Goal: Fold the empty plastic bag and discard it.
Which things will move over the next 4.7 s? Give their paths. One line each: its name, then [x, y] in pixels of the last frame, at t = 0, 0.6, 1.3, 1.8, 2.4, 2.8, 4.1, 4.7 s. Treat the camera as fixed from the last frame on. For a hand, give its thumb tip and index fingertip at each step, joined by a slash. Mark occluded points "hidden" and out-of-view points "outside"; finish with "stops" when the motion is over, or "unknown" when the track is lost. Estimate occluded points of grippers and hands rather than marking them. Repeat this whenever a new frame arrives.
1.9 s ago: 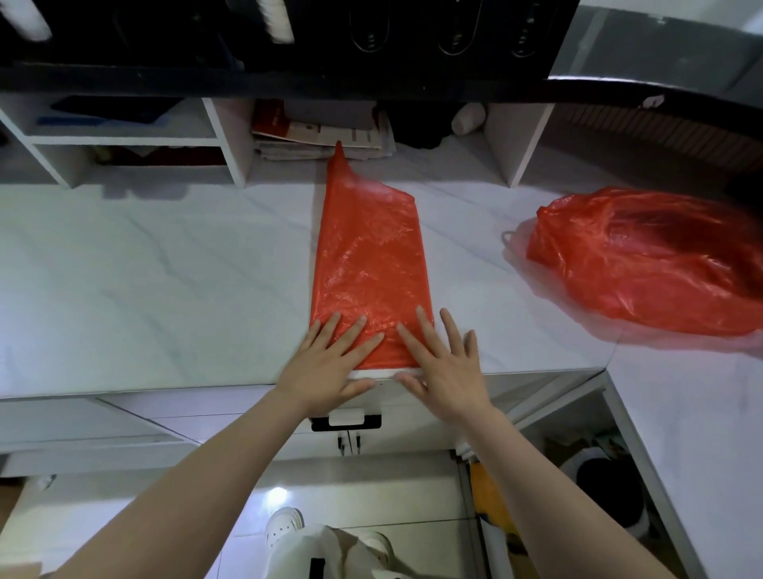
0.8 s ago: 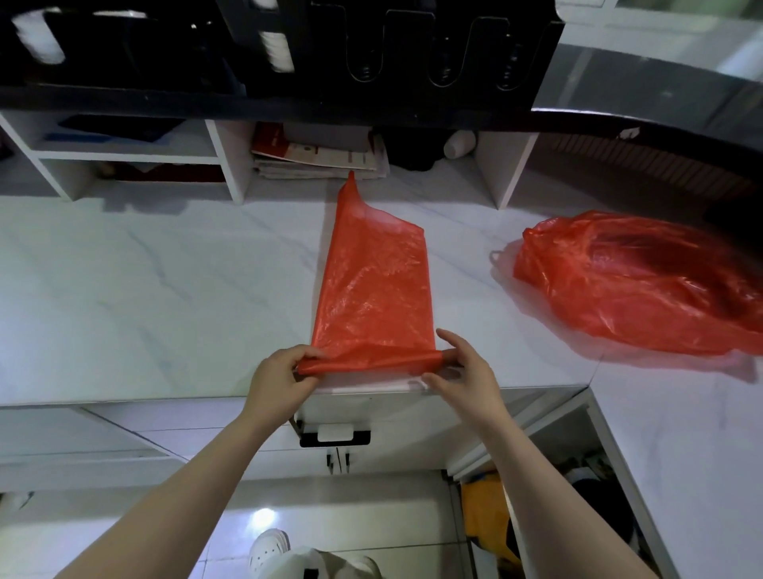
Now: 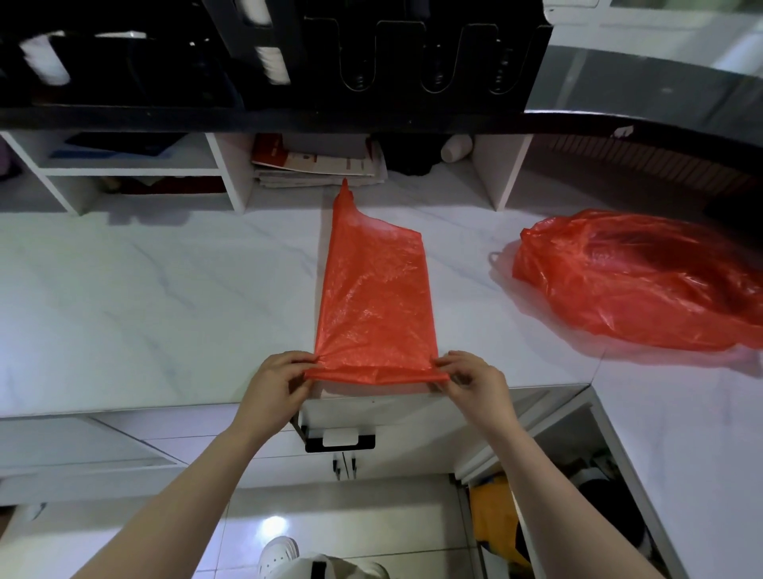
red plastic bag: [376, 297] [377, 299] [381, 302] [377, 297] [377, 303] [376, 315] [383, 305] [375, 322]
left hand: [305, 383]/[322, 366] [317, 362]/[317, 370] [325, 363]/[347, 327] [380, 405]/[377, 342] [366, 406]/[357, 341] [323, 387]/[331, 370] [368, 397]/[366, 341] [326, 375]/[327, 370]
right hand: [430, 380]/[426, 372] [427, 361]/[435, 373] [427, 368]/[439, 382] [366, 377]/[387, 327] [403, 397]/[398, 344] [429, 385]/[422, 377] [386, 397]/[398, 341] [439, 373]/[439, 375]

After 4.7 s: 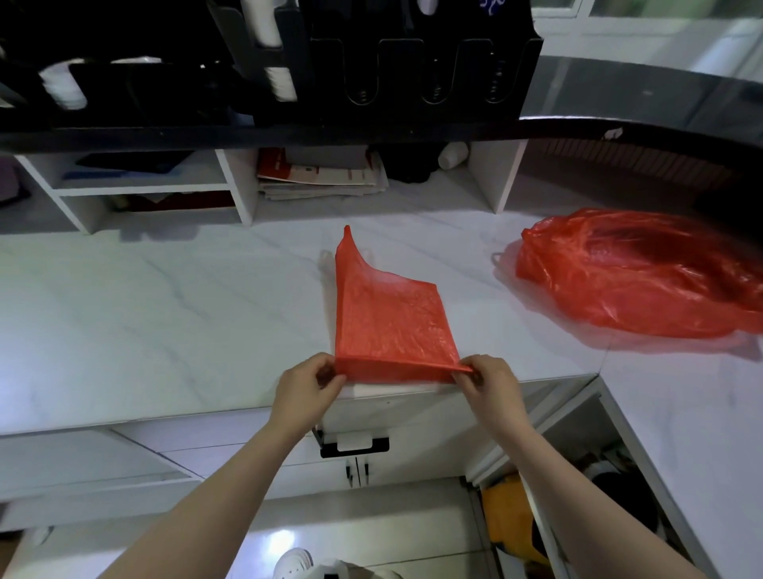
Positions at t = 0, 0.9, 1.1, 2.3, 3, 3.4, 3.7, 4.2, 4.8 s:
red plastic bag: [389, 324] [390, 327] [388, 329] [389, 339] [387, 342] [390, 355] [383, 350] stops
left hand: [343, 377]/[345, 371] [344, 376]/[365, 331] [363, 380]/[375, 344] [345, 358]/[332, 334] [364, 387]/[364, 343] [359, 414]/[365, 359] [347, 366]/[346, 354] [347, 352]/[357, 313] [380, 372]/[379, 327]
right hand: [453, 370]/[452, 372] [452, 342]/[447, 342] [443, 351]/[460, 316] [450, 352]/[462, 345] [427, 372]/[427, 335] [443, 393]/[433, 359] [446, 355]/[446, 355] [426, 351]/[420, 319] [388, 364]/[393, 327]

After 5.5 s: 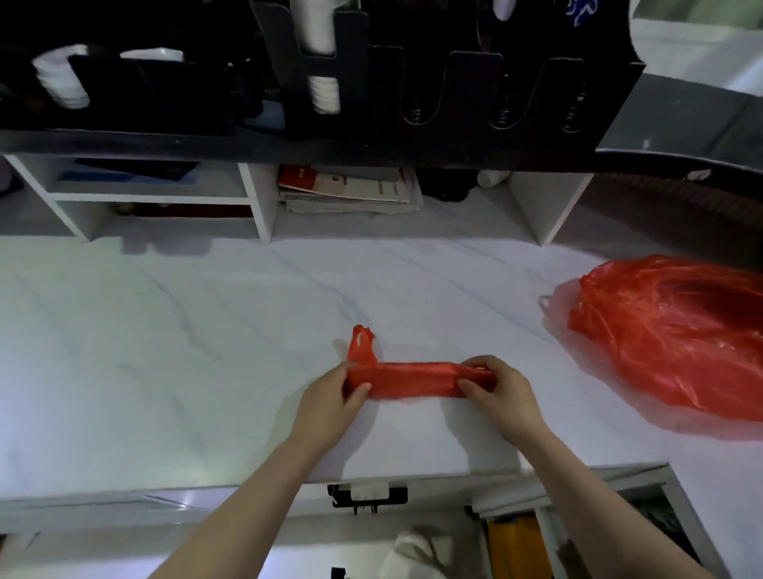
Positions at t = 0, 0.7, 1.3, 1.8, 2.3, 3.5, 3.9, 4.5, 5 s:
red plastic bag: [414, 378] [405, 365] [398, 343] [389, 341] [370, 336] [302, 325] stops
red plastic bag: [680, 337] [680, 337] [680, 337] [680, 337] [680, 337] [680, 337] [707, 323] [566, 279] [497, 308]
left hand: [366, 384]/[366, 370] [376, 381]/[362, 351] [356, 342]/[332, 323] [374, 354]/[371, 321] [346, 357]/[330, 325] [511, 366]/[514, 321] [548, 372]/[536, 320] [517, 309]/[481, 270] [538, 359]/[500, 302]
right hand: [461, 385]/[460, 370] [446, 383]/[443, 348] [443, 334]/[450, 307] [397, 360]/[393, 319] [429, 374]/[435, 326] [713, 414]/[750, 349] [707, 350]/[714, 336] [690, 203]/[676, 201] [628, 316]/[592, 311]

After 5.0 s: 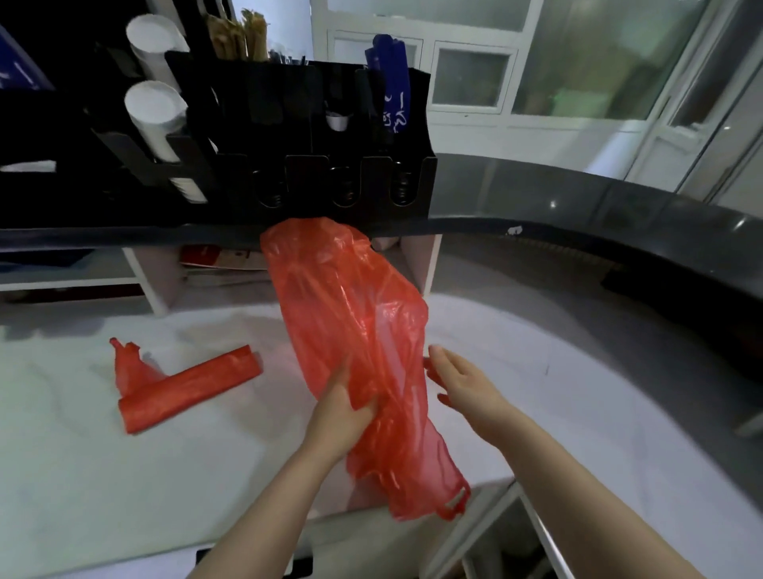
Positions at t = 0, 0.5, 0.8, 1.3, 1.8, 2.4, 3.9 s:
red plastic bag: [364, 352] [363, 354] [359, 343] [363, 340] [360, 365] [365, 387] [398, 456]
left hand: [381, 391]/[350, 345] [358, 383]/[344, 354] [334, 462]/[343, 402] [341, 429]/[345, 424] [257, 447]/[263, 445] [155, 539]/[157, 544] [223, 486]/[241, 470]
right hand: [428, 342]/[420, 343] [426, 491]/[424, 475] [431, 428]/[428, 435] [448, 426]/[438, 435] [472, 463]/[475, 435] [581, 410]/[562, 405] [526, 422]/[518, 411]

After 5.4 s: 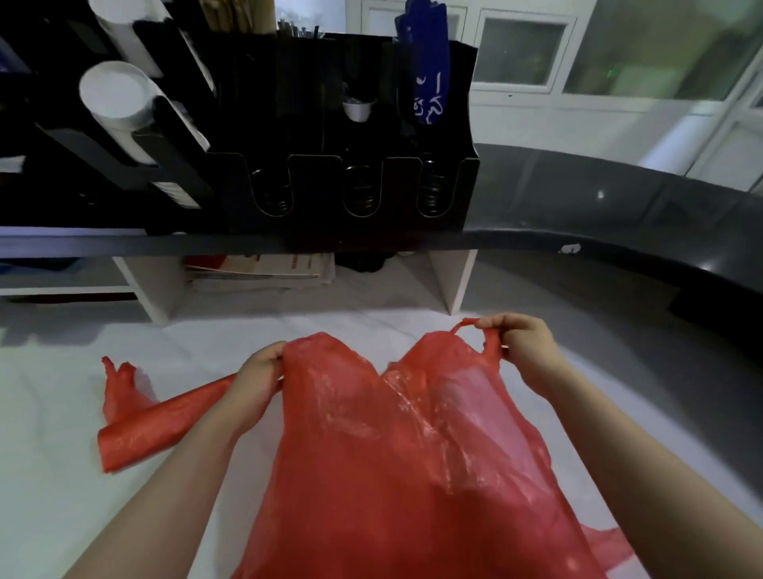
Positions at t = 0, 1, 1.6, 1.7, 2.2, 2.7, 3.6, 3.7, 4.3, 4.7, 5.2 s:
red plastic bag: [405, 466] [415, 456] [384, 466] [373, 467] [371, 466] [354, 471] [373, 451] [374, 447] [366, 446] [401, 449] [407, 449]
left hand: [295, 360]/[312, 355] [271, 359]/[274, 361] [224, 347]/[236, 348] [216, 345]/[230, 346] [226, 337]/[224, 343] [233, 355]/[234, 385] [249, 332]/[250, 361] [245, 328]/[250, 356] [226, 332]/[232, 353] [261, 332]/[260, 332] [328, 373]/[323, 351]
right hand: [505, 349]/[479, 334] [580, 329]/[553, 340] [560, 347]/[559, 337] [556, 345]/[551, 339] [551, 360]/[573, 336] [435, 384]/[443, 351] [461, 365]/[465, 349] [458, 365]/[465, 345] [468, 357]/[476, 355] [494, 337]/[504, 332] [429, 372]/[437, 342]

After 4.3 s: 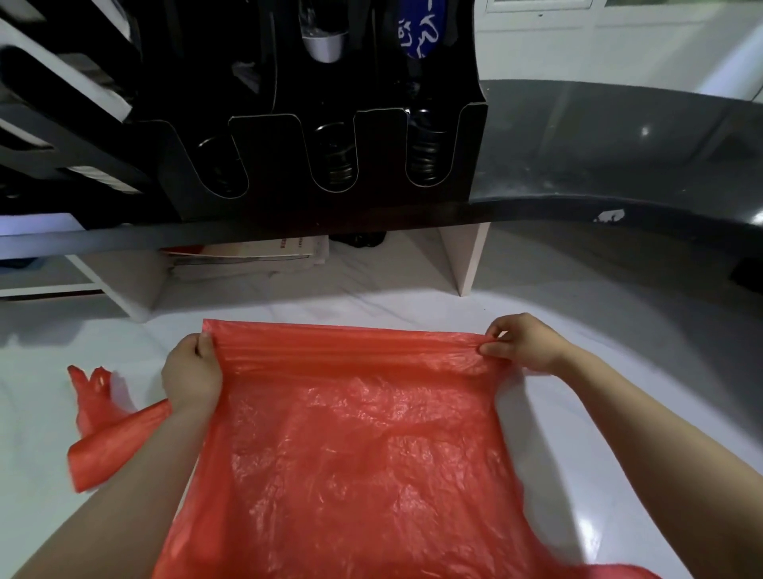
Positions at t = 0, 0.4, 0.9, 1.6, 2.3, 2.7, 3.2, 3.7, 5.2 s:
red plastic bag: [358, 460] [399, 459] [407, 458] [417, 461] [423, 465] [429, 470] [428, 469] [421, 477] [431, 478]
left hand: [199, 333]/[209, 355] [239, 331]/[239, 328] [319, 372]/[313, 345] [327, 412]/[311, 371] [325, 488]/[292, 430] [340, 520]/[305, 456] [274, 543]/[273, 500] outside/[287, 559] outside/[278, 565]
right hand: [479, 350]/[488, 348] [511, 324]/[523, 317] [433, 368]/[443, 330] [400, 437]/[410, 382] [446, 456]/[449, 399] [449, 501]/[449, 431] [495, 497]/[480, 472] outside [572, 575]/[570, 506]

